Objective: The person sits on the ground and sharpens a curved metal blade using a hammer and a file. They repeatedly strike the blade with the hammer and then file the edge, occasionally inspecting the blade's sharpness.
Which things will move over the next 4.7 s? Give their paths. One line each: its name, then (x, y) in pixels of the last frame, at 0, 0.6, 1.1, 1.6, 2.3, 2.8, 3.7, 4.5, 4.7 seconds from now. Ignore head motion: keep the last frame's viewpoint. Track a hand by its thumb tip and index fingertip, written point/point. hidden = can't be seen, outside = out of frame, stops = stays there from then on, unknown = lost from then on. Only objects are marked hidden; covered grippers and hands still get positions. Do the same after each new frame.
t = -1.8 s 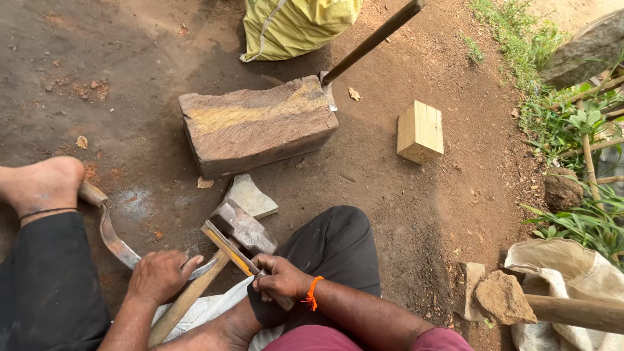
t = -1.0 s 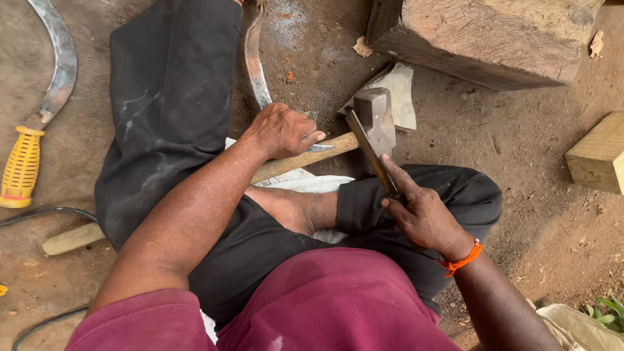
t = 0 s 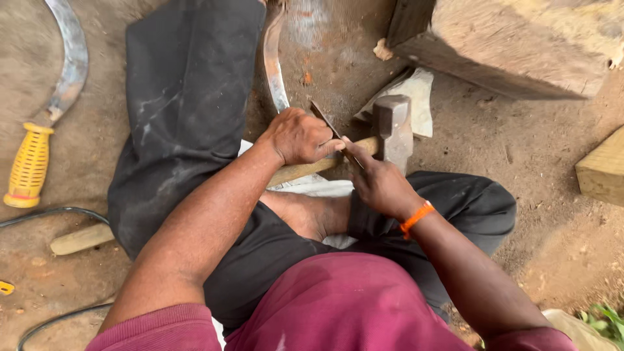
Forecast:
wooden-handled file with yellow strip: (346, 146) (376, 195) (375, 191) (376, 192) (370, 189) (380, 187) (370, 187) (367, 173) (362, 176)
right hand: (354, 182)/(346, 136) (380, 225)/(377, 179) (373, 213)/(369, 170) (392, 223)/(389, 183) (370, 214)/(365, 171) (380, 205)/(379, 165) (362, 203)/(358, 162) (363, 193)/(356, 150) (363, 200)/(359, 161)

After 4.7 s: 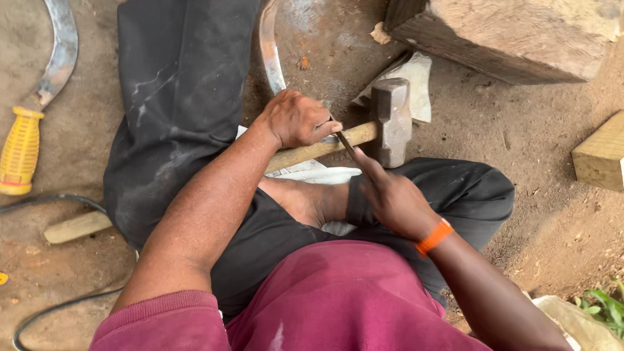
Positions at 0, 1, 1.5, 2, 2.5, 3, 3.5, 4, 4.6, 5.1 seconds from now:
curved sickle with wooden handle: (273, 68) (271, 65) (274, 65) (270, 67) (269, 71) (271, 66) (269, 65) (273, 63) (270, 64) (274, 54)
wooden-handled file with yellow strip: (361, 162) (373, 179) (372, 175) (375, 179) (343, 141) (356, 142) (367, 181) (358, 160) (369, 181) (368, 168)
right hand: (361, 186)/(358, 147) (378, 206)/(374, 162) (374, 199)/(368, 159) (386, 201)/(385, 165) (347, 171)/(342, 129) (357, 164)/(357, 125) (361, 195)/(360, 149) (351, 176)/(349, 137) (375, 206)/(373, 165) (361, 189)/(357, 152)

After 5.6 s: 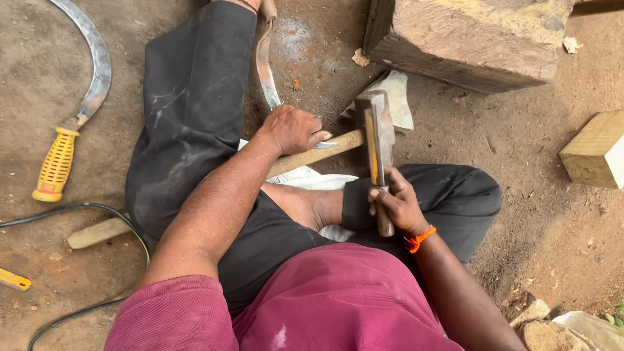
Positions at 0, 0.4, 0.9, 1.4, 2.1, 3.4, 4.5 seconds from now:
curved sickle with wooden handle: (267, 84) (277, 79) (288, 81) (280, 89) (285, 86) (287, 83) (285, 88)
left hand: (327, 134)/(311, 133) (327, 128)/(312, 126) (325, 148)/(315, 137) (337, 137)/(318, 135) (342, 136)/(323, 135) (344, 134)/(322, 134) (340, 139)/(320, 136)
right hand: (373, 189)/(372, 170) (383, 180)/(378, 161) (385, 179)/(378, 159) (385, 183)/(377, 165) (386, 191)/(378, 152) (370, 175)/(362, 140) (382, 198)/(376, 161)

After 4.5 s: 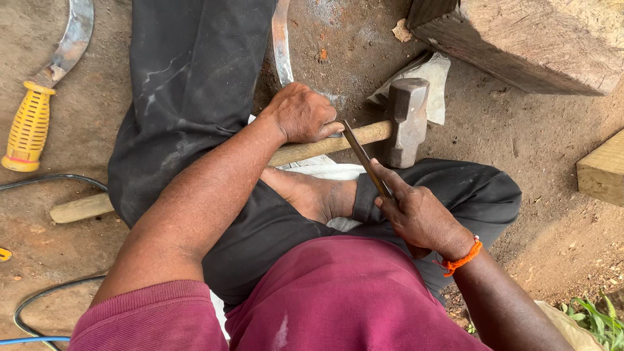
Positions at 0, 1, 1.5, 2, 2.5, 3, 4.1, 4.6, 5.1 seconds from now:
curved sickle with wooden handle: (282, 60) (281, 58) (269, 63) (273, 56) (283, 48) (273, 61) (278, 62) (282, 59) (278, 53)
wooden-handled file with yellow strip: (376, 178) (380, 170) (343, 135) (368, 130) (366, 144) (342, 132) (367, 169) (378, 178) (356, 150)
right hand: (379, 202)/(378, 159) (390, 192)/(388, 159) (351, 160)/(347, 124) (367, 152)/(366, 114) (368, 171)/(360, 129) (357, 161)/(353, 127) (368, 187)/(366, 147) (378, 197)/(379, 153) (356, 176)/(356, 135)

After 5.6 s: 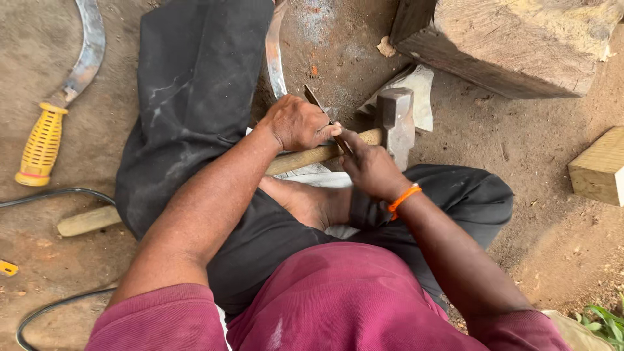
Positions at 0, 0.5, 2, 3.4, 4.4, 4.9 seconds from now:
curved sickle with wooden handle: (275, 72) (277, 64) (276, 58) (276, 58) (258, 100) (217, 78)
wooden-handled file with yellow strip: (339, 139) (372, 183) (361, 159) (361, 164) (389, 151) (357, 137)
left hand: (340, 128)/(314, 127) (337, 133)/(315, 121) (338, 128)/(314, 123) (335, 126)/(312, 123) (304, 30)/outside outside
right hand: (342, 161)/(339, 122) (379, 211)/(378, 170) (364, 181)/(360, 144) (362, 183)/(357, 144) (385, 169)/(387, 143) (357, 154)/(356, 121)

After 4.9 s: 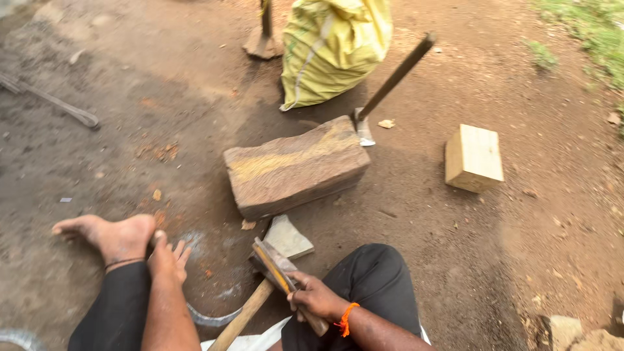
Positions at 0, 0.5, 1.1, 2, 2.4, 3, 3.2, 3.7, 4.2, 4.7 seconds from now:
curved sickle with wooden handle: (191, 312) (241, 254) (256, 152) outside (217, 350) outside (221, 347) outside (228, 348) (228, 344)
wooden-handled file with yellow strip: (289, 284) (312, 268) (319, 255) (277, 259) (279, 258) (295, 296) (285, 265) (291, 306) (290, 279) (281, 290)
left hand: (163, 229)/(166, 242) (198, 202)/(213, 208) (267, 241)/(255, 215) outside outside outside outside outside outside outside
right hand: (293, 296)/(284, 273) (314, 275)/(305, 258) (321, 259)/(315, 244) (286, 268)/(273, 247) (288, 271)/(277, 249) (295, 294)/(282, 274) (295, 274)/(289, 258) (292, 296)/(279, 282) (289, 287)/(272, 273) (290, 294)/(278, 276)

